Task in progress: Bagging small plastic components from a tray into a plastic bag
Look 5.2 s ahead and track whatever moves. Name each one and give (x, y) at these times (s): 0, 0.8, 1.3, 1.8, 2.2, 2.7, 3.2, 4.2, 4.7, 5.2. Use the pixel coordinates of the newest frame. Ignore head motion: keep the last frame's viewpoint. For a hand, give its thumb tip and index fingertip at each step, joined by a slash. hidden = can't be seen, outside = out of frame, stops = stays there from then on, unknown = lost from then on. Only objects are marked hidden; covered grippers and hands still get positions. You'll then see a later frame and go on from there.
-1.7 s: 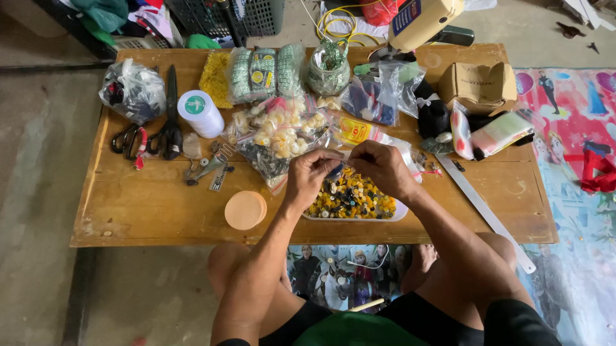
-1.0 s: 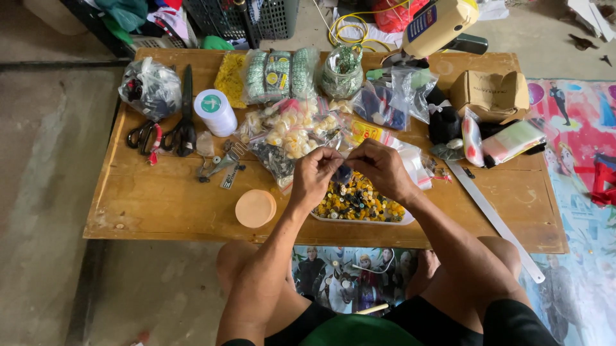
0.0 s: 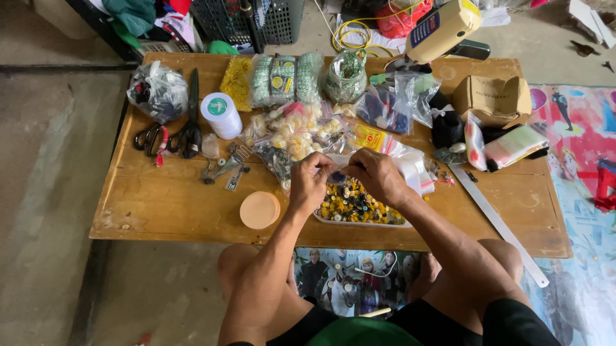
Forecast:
small zip bag of blue buttons: (337, 176) (325, 127) (341, 140) stops
small clear zip bag: hidden hidden (432, 177) (431, 171) (386, 169) (365, 169) (366, 161) (357, 207) (350, 204) (352, 200)
left hand: (336, 167)/(338, 170) (318, 158)/(319, 146) (359, 179)/(360, 175) (355, 180)/(357, 176) (373, 183)/(372, 184) (365, 176)/(368, 175) (356, 169)/(361, 174) (379, 191)/(347, 197) (371, 185)/(349, 200) (364, 180)/(348, 195)
right hand: (347, 170)/(352, 168) (354, 128)/(352, 125) (433, 175)/(441, 174) (438, 169)/(446, 172) (399, 168)/(397, 171) (377, 172)/(376, 183) (365, 181)/(360, 199) (366, 203)/(362, 194) (362, 199)/(362, 195) (360, 198)/(359, 187)

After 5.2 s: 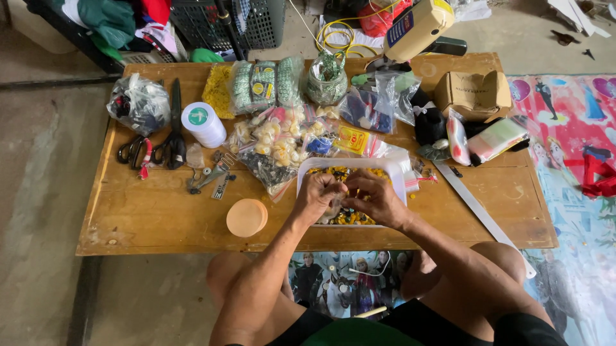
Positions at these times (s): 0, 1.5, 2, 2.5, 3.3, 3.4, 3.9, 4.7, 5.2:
small clear zip bag: (334, 204) (344, 187) (333, 178) (331, 184) (333, 189) (336, 189) (346, 189) (353, 192) (351, 189)
left hand: (346, 184)/(331, 199) (357, 191)/(353, 177) (342, 183)/(334, 166) (344, 190)/(336, 170) (347, 194)/(339, 174) (350, 196)/(342, 176) (356, 198)/(351, 180) (362, 205)/(360, 189) (364, 198)/(359, 181)
right hand: (341, 201)/(340, 191) (349, 189)/(344, 184) (374, 198)/(371, 193) (369, 184)/(366, 180) (360, 191)/(355, 187) (362, 186)/(357, 180) (369, 180)/(365, 172) (363, 174)/(362, 167) (355, 188)/(350, 182)

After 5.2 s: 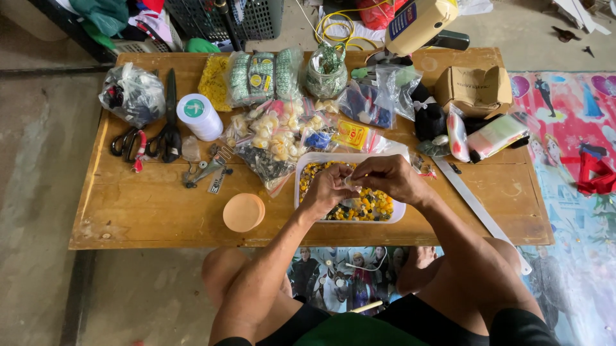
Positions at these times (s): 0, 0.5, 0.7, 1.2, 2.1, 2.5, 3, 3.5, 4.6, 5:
small clear zip bag: (350, 185) (341, 176) (333, 170) (329, 170) (323, 167) (326, 168) (329, 173) (345, 184) (330, 174) (329, 174)
left hand: (363, 194)/(359, 177) (349, 183)/(346, 165) (341, 176)/(336, 158) (339, 175)/(333, 158) (336, 167)/(332, 151) (340, 174)/(331, 153) (344, 179)/(338, 157) (356, 192)/(353, 175) (336, 188)/(333, 161) (337, 187)/(332, 163)
right hand: (355, 184)/(351, 177) (366, 183)/(362, 179) (354, 207)/(345, 198) (371, 176)/(361, 171) (366, 173)/(370, 174) (347, 210)/(340, 197) (358, 192)/(352, 186) (359, 177)/(357, 171) (345, 215)/(340, 205) (343, 212)/(341, 208)

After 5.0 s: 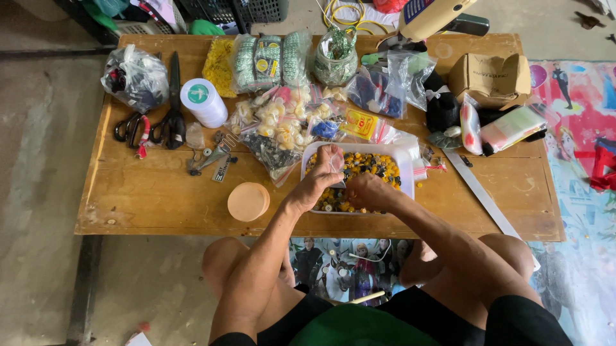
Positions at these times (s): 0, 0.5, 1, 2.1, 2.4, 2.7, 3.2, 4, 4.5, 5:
small clear zip bag: (337, 165) (349, 174) (354, 178) (356, 175) (362, 181) (359, 181) (354, 171) (352, 172) (362, 182) (361, 183)
left hand: (344, 179)/(340, 154) (357, 186)/(356, 166) (369, 187)/(362, 173) (366, 188)/(364, 169) (373, 194)/(371, 175) (375, 197)/(371, 179) (368, 184)/(364, 165) (366, 187)/(363, 165) (375, 199)/(373, 178) (377, 199)/(374, 180)
right hand: (349, 203)/(347, 200) (371, 169)/(371, 158) (362, 173)/(356, 169) (379, 187)/(375, 181) (382, 179)/(379, 171) (366, 182)/(361, 180) (388, 178)/(382, 177) (386, 197)/(384, 198) (378, 174)/(377, 166) (369, 182)/(363, 177)

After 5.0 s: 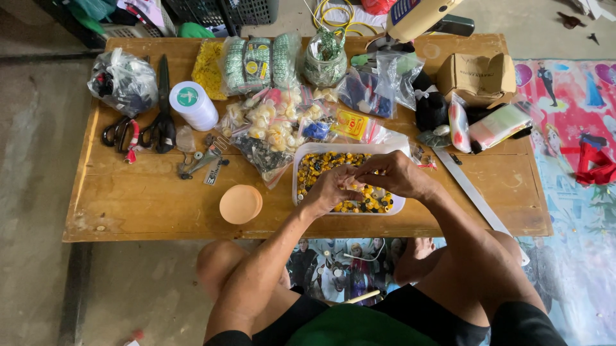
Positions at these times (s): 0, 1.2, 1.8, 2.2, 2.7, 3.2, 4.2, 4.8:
small clear zip bag: (352, 183) (339, 172) (352, 180) (346, 175) (336, 169) (335, 170) (341, 173) (334, 171)
left hand: (368, 198)/(364, 180) (352, 187)/(349, 165) (365, 197)/(361, 176) (358, 190)/(357, 172) (353, 184)/(347, 159) (351, 183)/(347, 160) (355, 188)/(350, 171) (351, 185)/(346, 161)
right hand: (359, 181)/(354, 177) (360, 184)/(358, 181) (366, 181)/(360, 173) (363, 174)/(359, 169) (350, 202)/(350, 194) (351, 190)/(349, 188) (367, 175)/(362, 171) (347, 201)/(345, 196)

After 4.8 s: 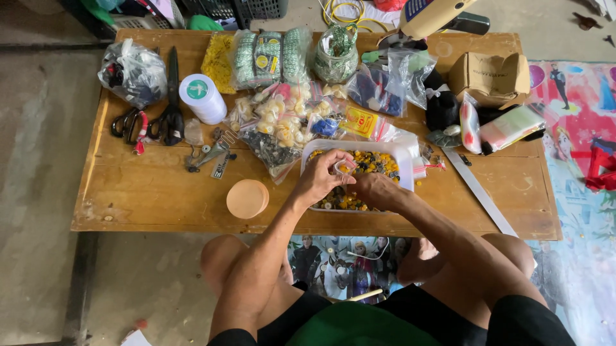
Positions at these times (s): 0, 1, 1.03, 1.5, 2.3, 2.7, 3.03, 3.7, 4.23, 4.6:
left hand: (360, 184)/(355, 159) (360, 185)/(356, 161) (360, 185)/(356, 161) (359, 185)/(356, 165) (360, 180)/(356, 162) (361, 180)/(357, 156) (360, 183)/(356, 160) (362, 183)/(358, 162) (361, 185)/(358, 163) (363, 190)/(362, 171)
right hand: (354, 199)/(352, 194) (351, 203)/(355, 197) (351, 202)/(355, 196) (364, 183)/(358, 177) (370, 175)/(363, 170) (367, 194)/(355, 189) (367, 189)/(356, 188) (353, 204)/(349, 195) (355, 200)/(356, 193) (374, 178)/(371, 169)

